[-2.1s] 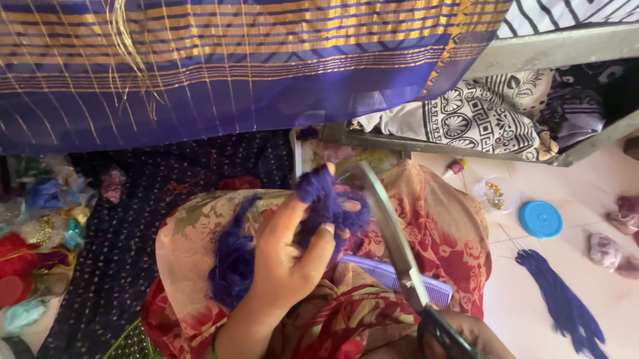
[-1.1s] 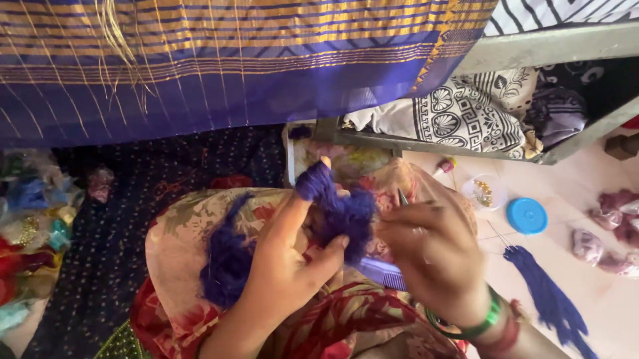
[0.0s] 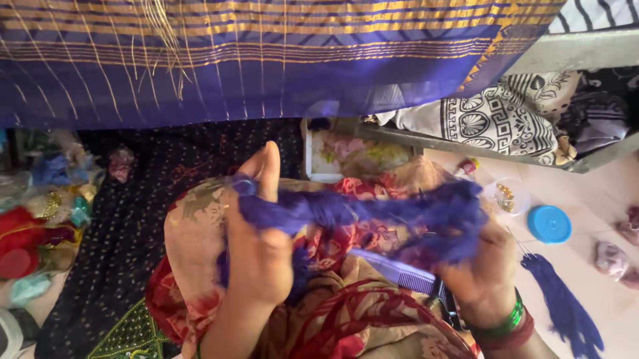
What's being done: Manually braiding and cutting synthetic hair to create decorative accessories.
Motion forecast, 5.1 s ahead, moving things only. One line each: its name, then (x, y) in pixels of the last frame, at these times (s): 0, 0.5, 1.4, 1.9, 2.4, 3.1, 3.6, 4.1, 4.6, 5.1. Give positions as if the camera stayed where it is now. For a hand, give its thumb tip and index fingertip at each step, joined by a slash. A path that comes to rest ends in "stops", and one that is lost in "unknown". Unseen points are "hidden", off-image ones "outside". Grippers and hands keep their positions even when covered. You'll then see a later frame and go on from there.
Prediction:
long bundle of blue strands: (364, 212) (403, 211) (348, 217) (342, 233) (384, 228) (386, 230) (397, 222) (376, 198) (343, 166) (384, 194)
left hand: (257, 209)/(268, 147) (264, 217)/(271, 206) (285, 208)/(294, 211) (282, 197)/(292, 195) (359, 238)/(369, 210) (358, 225)/(377, 216) (370, 223)/(376, 216) (324, 188)/(352, 176) (255, 145)/(259, 133) (224, 217)/(227, 203)
right hand: (474, 215)/(467, 193) (534, 202)/(526, 194) (363, 234)/(353, 215) (376, 254)/(367, 223) (401, 226)/(389, 222) (425, 216)/(416, 223) (403, 233)/(395, 185) (423, 218)/(416, 175) (422, 200)/(410, 181) (530, 184)/(502, 182)

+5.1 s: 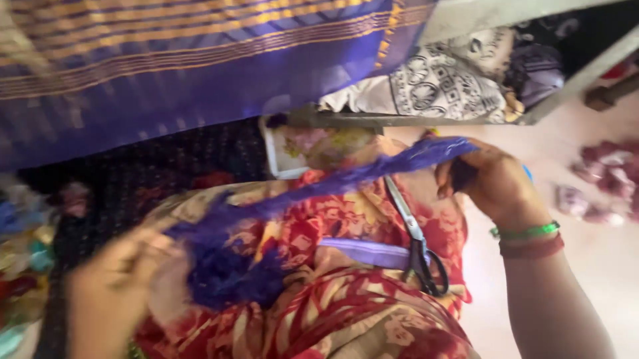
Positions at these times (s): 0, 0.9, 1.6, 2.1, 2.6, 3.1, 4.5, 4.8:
long bundle of blue strands: (324, 186) (348, 206) (337, 183) (324, 189) (361, 202) (335, 187) (339, 186) (375, 235)
left hand: (159, 240)/(162, 224) (256, 231)/(247, 223) (273, 236)/(265, 228) (266, 239)/(262, 232) (260, 236)/(255, 228) (255, 227)/(251, 219) (221, 217)/(212, 209) (241, 230)/(237, 219)
right hand: (468, 150)/(442, 153) (441, 190)/(435, 181) (397, 145)/(384, 136) (403, 168)/(398, 161) (474, 230)/(468, 231) (409, 163)/(416, 154) (452, 201)/(444, 192) (559, 311)/(552, 294)

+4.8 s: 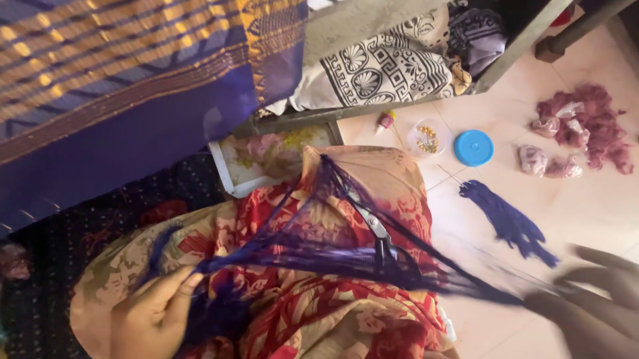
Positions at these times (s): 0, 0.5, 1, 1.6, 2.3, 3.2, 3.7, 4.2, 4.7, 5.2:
long bundle of blue strands: (334, 254) (306, 210) (293, 209) (291, 201) (285, 215) (262, 216) (212, 236) (51, 300) (31, 178) (223, 253)
left hand: (193, 277)/(187, 265) (184, 290)/(174, 279) (164, 279)/(153, 274) (167, 266)/(156, 260) (117, 297)/(111, 288) (136, 303)/(129, 292) unknown
right hand: (528, 296)/(518, 282) (396, 188)/(393, 176) (361, 145)/(370, 144) (359, 137)/(359, 137) (416, 219)/(408, 213) (313, 193)/(317, 179) (426, 330)/(447, 321) (370, 164)/(363, 138) (328, 195)/(299, 167) (339, 180)/(322, 144)

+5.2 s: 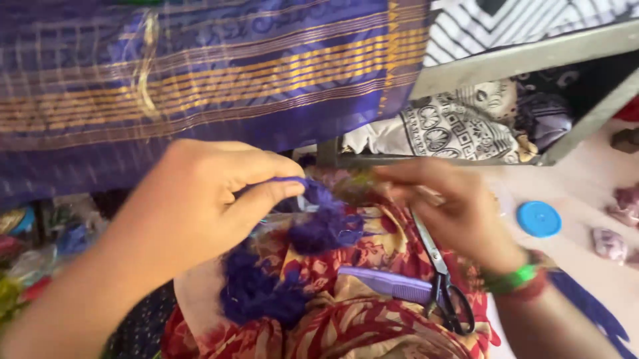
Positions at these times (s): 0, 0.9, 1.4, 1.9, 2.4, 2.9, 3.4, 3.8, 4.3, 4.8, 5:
long bundle of blue strands: (323, 217) (406, 230) (394, 221) (396, 220) (402, 205) (372, 216) (361, 201) (365, 213) (357, 213) (357, 210) (362, 219)
tangled clump of blue fibers: (260, 289) (251, 306) hidden hidden hidden hidden hidden hidden hidden hidden hidden
left hand: (285, 190)/(292, 174) (244, 326)/(247, 300) unknown
right hand: (396, 198)/(388, 168) (436, 182)/(428, 183) (417, 202)/(407, 198) (430, 221)/(419, 215) (421, 224)/(440, 197) (394, 215)/(395, 200) (382, 212)/(381, 209) (377, 226)/(379, 227) (379, 216)/(377, 198) (372, 219)/(372, 213) (373, 234)/(376, 229)

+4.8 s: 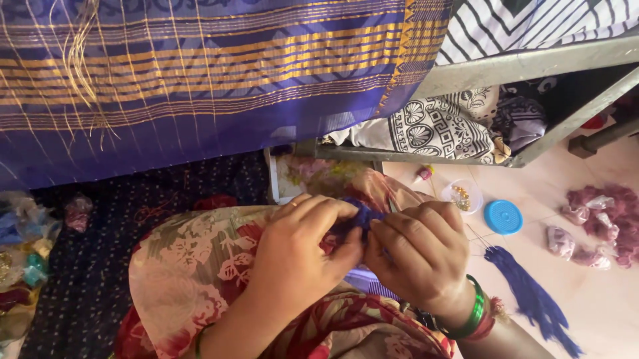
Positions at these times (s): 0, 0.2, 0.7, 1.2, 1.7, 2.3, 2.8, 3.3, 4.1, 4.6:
long bundle of blue strands: (359, 217) (364, 228) (359, 234) (358, 229) (356, 228) (361, 230) (357, 222) (362, 235) (369, 231) (364, 230)
left hand: (354, 231)/(350, 212) (338, 224)/(341, 213) (351, 233)/(336, 229) (343, 222)/(326, 219) (356, 234)/(338, 229) (344, 228)/(345, 214) (354, 230)/(340, 223) (348, 237)/(345, 223) (345, 230)/(339, 219) (356, 242)/(339, 227)
right hand: (374, 228)/(377, 223) (374, 245)/(380, 240) (380, 230)/(383, 211) (379, 231)/(380, 221) (375, 230)/(372, 217) (385, 245)/(377, 234) (374, 234)/(369, 216) (381, 240)/(381, 234) (385, 256)/(390, 246) (377, 242)/(375, 225)

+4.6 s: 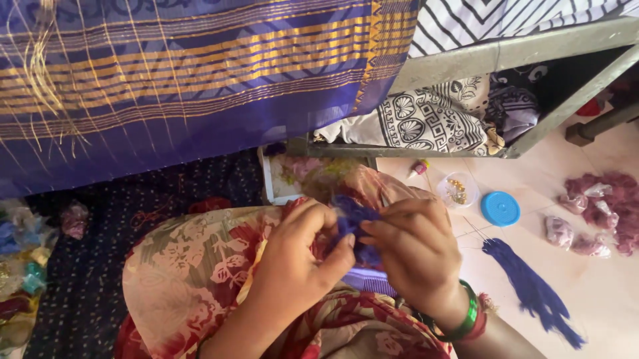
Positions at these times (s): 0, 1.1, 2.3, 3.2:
long bundle of blue strands: (356, 227) (351, 222) (356, 219) (323, 253)
left hand: (348, 240)/(331, 225) (336, 231)/(329, 215) (271, 196)/(268, 184) (291, 227)/(287, 214)
right hand: (370, 239)/(367, 222) (336, 264)/(340, 237) (456, 246)/(464, 248) (352, 248)/(348, 209)

